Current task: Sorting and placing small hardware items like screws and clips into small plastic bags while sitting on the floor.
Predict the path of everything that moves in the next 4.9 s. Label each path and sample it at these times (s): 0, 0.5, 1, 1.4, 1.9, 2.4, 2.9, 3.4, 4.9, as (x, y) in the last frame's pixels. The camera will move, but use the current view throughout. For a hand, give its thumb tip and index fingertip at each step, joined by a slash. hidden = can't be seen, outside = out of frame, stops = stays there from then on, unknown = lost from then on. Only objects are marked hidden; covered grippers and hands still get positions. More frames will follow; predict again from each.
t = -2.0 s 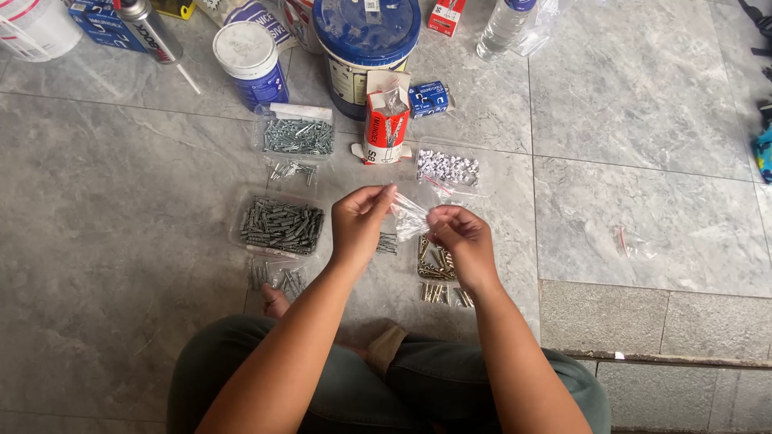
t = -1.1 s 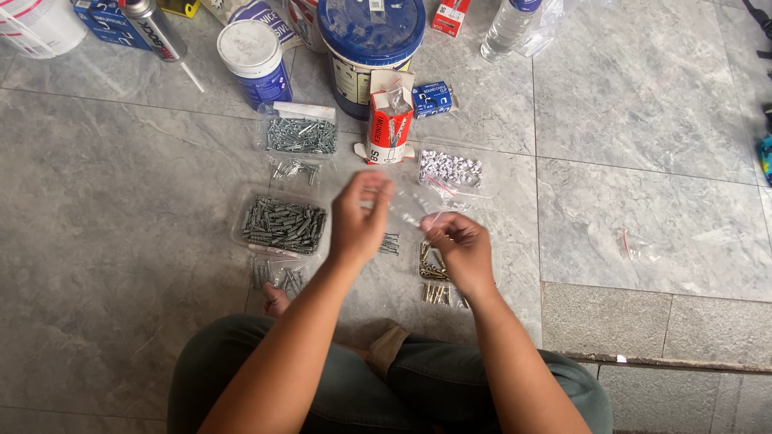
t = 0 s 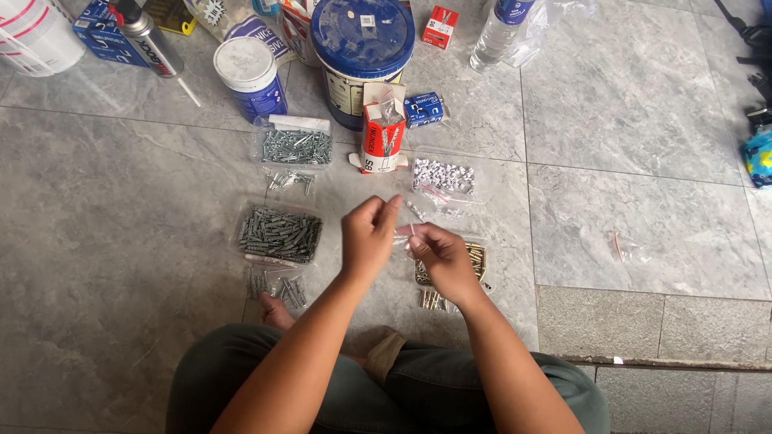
small clear zip bag with red strip: (408, 224) (416, 226) (422, 221) (422, 226) (415, 226) (409, 224) (428, 212) (415, 214) (392, 204)
left hand: (400, 199)/(390, 228) (412, 205)/(407, 209) (431, 221)/(415, 210) (428, 219)/(427, 215) (412, 212)/(415, 212) (405, 215)/(407, 215) (422, 221)/(421, 219) (394, 196)/(402, 203) (386, 189)/(403, 182)
right hand: (414, 240)/(402, 237) (427, 225)/(426, 220) (436, 222)/(436, 218) (422, 229)/(434, 209) (427, 227)/(420, 222) (412, 241)/(412, 227) (444, 220)/(447, 218) (457, 220)/(440, 210) (392, 270)/(389, 262)

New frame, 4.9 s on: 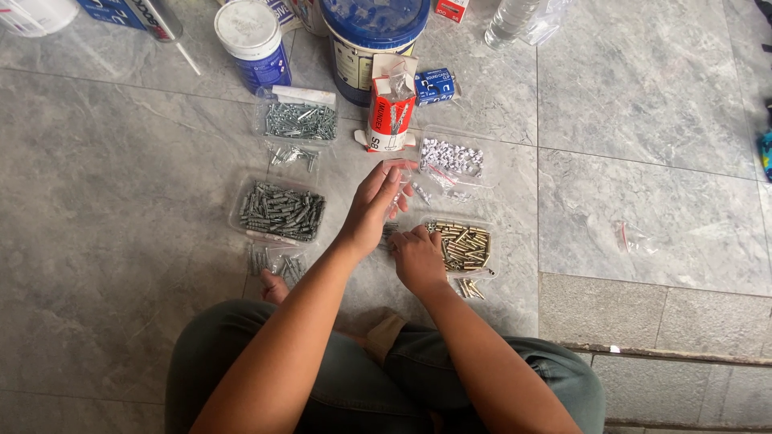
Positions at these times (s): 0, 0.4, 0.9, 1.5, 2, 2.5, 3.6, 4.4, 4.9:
small clear zip bag with red strip: (401, 186) (401, 189) (418, 201) (420, 214) (426, 221) (397, 187) (405, 201) (403, 199) (414, 205)
silver screw: hidden (428, 195) (442, 200) (443, 208) (435, 216) hidden hidden hidden hidden
silver screw: hidden hidden hidden hidden hidden hidden hidden (425, 218) (453, 183)
left hand: (396, 170)/(413, 164) (404, 181)/(412, 174) (435, 219)/(429, 184) (429, 228)/(434, 196) (442, 229)/(445, 207) (412, 179)/(418, 164) (387, 160)/(430, 181) (388, 162)/(428, 181) (413, 184)/(429, 191)
right hand: (396, 254)/(393, 246) (435, 212)/(440, 200) (460, 205)/(462, 199) (460, 210)/(459, 205) (445, 216)/(445, 210) (405, 248)/(400, 230) (409, 250)/(411, 235) (424, 221)/(424, 219) (469, 189)/(467, 184)

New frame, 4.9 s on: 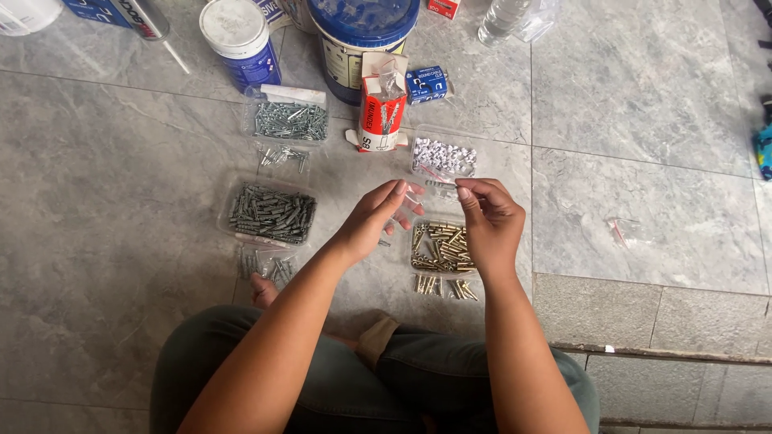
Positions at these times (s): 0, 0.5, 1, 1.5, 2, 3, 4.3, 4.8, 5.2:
small clear zip bag with red strip: (404, 205) (411, 217) (383, 194) (392, 197) (412, 211) (374, 186) (404, 209) (378, 195) (372, 194)
silver screw: (444, 182) (422, 206) hidden hidden hidden hidden hidden hidden hidden
silver screw: hidden hidden hidden (411, 223) (429, 208) hidden hidden hidden hidden
silver screw: hidden hidden hidden hidden hidden (372, 234) (413, 199) hidden hidden
left hand: (403, 184)/(420, 190) (413, 193)/(427, 221) (353, 151)/(413, 160) (368, 156)/(418, 168) (411, 197)/(429, 208) (346, 150)/(397, 156) (410, 196)/(415, 219) (355, 154)/(407, 163) (346, 154)/(402, 162)
right hand: (460, 188)/(458, 183) (419, 214)/(428, 211) (391, 244)/(397, 236) (409, 230)/(401, 225) (437, 214)/(441, 210) (382, 239)/(373, 235) (418, 204)/(411, 202) (389, 227)/(392, 206) (378, 255)/(379, 250)

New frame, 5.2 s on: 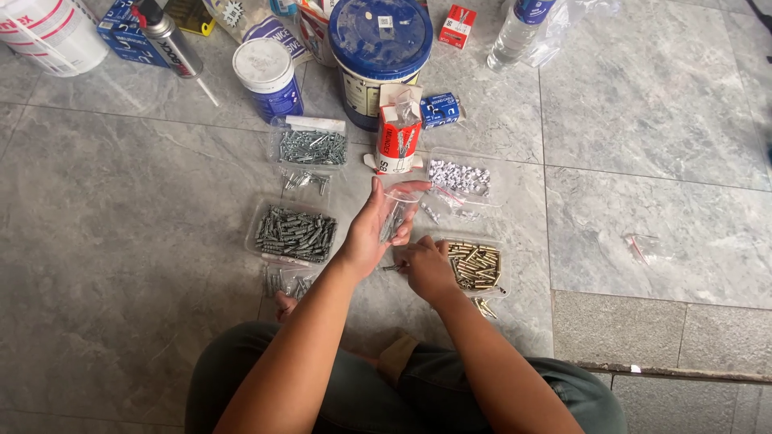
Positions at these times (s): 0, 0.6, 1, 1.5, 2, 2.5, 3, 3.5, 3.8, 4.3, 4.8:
small clear zip bag with red strip: (397, 215) (409, 222) (433, 229) (437, 214) (427, 232) (427, 227) (437, 224) (435, 214) (440, 214) (440, 217) (439, 222)
silver screw: (392, 268) (456, 202) (443, 224) hidden hidden hidden hidden hidden hidden hidden hidden
left hand: (373, 177)/(425, 183) (400, 194)/(434, 201) (439, 216)/(450, 229) (451, 252)/(453, 223) (451, 248)/(452, 231) (448, 234)/(451, 228) (438, 215)/(444, 211) (429, 204)/(430, 197) (429, 204)/(430, 197) (428, 205)/(431, 205) (438, 211)/(438, 211)
right hand: (400, 274)/(402, 269) (460, 202)/(463, 198) (439, 229)/(438, 226) (444, 219)/(452, 215) (440, 224)/(444, 220) (445, 220)/(448, 218) (463, 207)/(465, 207) (461, 205)/(462, 206) (462, 206)/(464, 208) (449, 216)/(453, 208) (449, 214)/(451, 213)

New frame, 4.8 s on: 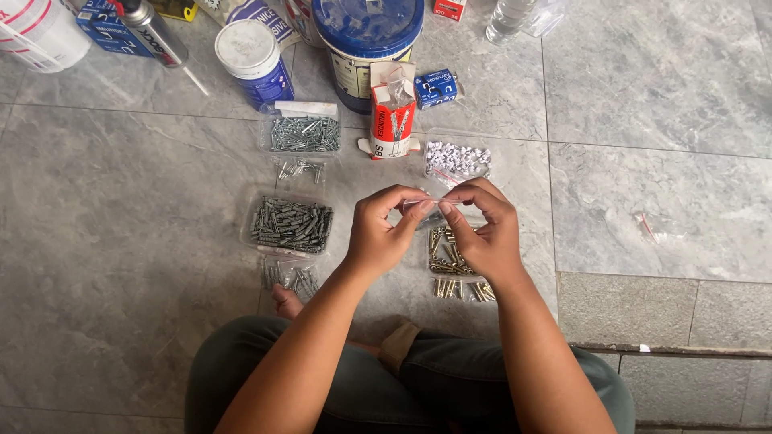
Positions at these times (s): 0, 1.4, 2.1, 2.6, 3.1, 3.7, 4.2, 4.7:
small clear zip bag with red strip: (434, 211) (282, 279) stops
handful of silver screws: hidden hidden hidden (339, 146) (337, 145) (315, 131) (410, 195) (454, 267)
left hand: (430, 203)/(430, 202) (304, 230)/(297, 212) (342, 157)/(340, 136) (343, 163)/(342, 144) (340, 158)/(336, 149) (316, 129)/(322, 126) (413, 181)/(415, 169) (444, 253)/(454, 256)
right hand: (442, 205)/(444, 203) (478, 258)/(477, 261) (435, 271)/(436, 271) (429, 273)/(429, 272) (430, 272)/(431, 273) (430, 275)/(429, 276) (481, 231)/(450, 220) (494, 262)/(454, 231)

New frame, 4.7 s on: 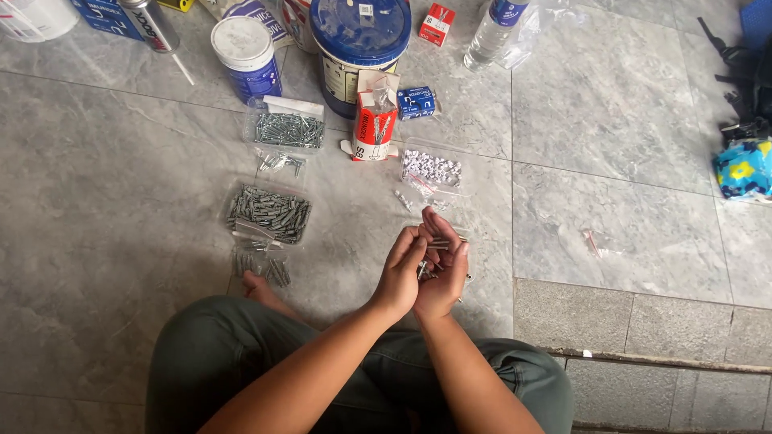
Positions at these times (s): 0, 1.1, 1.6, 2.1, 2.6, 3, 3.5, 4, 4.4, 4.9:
handful of silver screws: (432, 251) (386, 238) (378, 222) (395, 224) (391, 226) (342, 193) (347, 199) (355, 203) (371, 205) (380, 212)
silver screw: hidden hidden hidden (405, 234) (427, 224) (397, 241) (373, 254) (378, 261) (378, 257) hidden
left hand: (423, 238)/(432, 242) (371, 199)/(378, 212) (362, 184)/(370, 193) (391, 185)/(426, 177) (383, 189)/(405, 183) (341, 160)/(347, 174) (343, 165)/(350, 176) (346, 159)/(360, 166) (355, 162)/(388, 152) (359, 174)/(397, 159)
right hand: (468, 245)/(435, 216) (429, 234)/(435, 210) (407, 232)/(409, 221) (404, 234)/(402, 228) (435, 219)/(433, 222) (381, 261)/(387, 260) (382, 262)/(384, 258) (381, 269)/(381, 261) (406, 222)/(407, 212) (385, 238)/(389, 230)

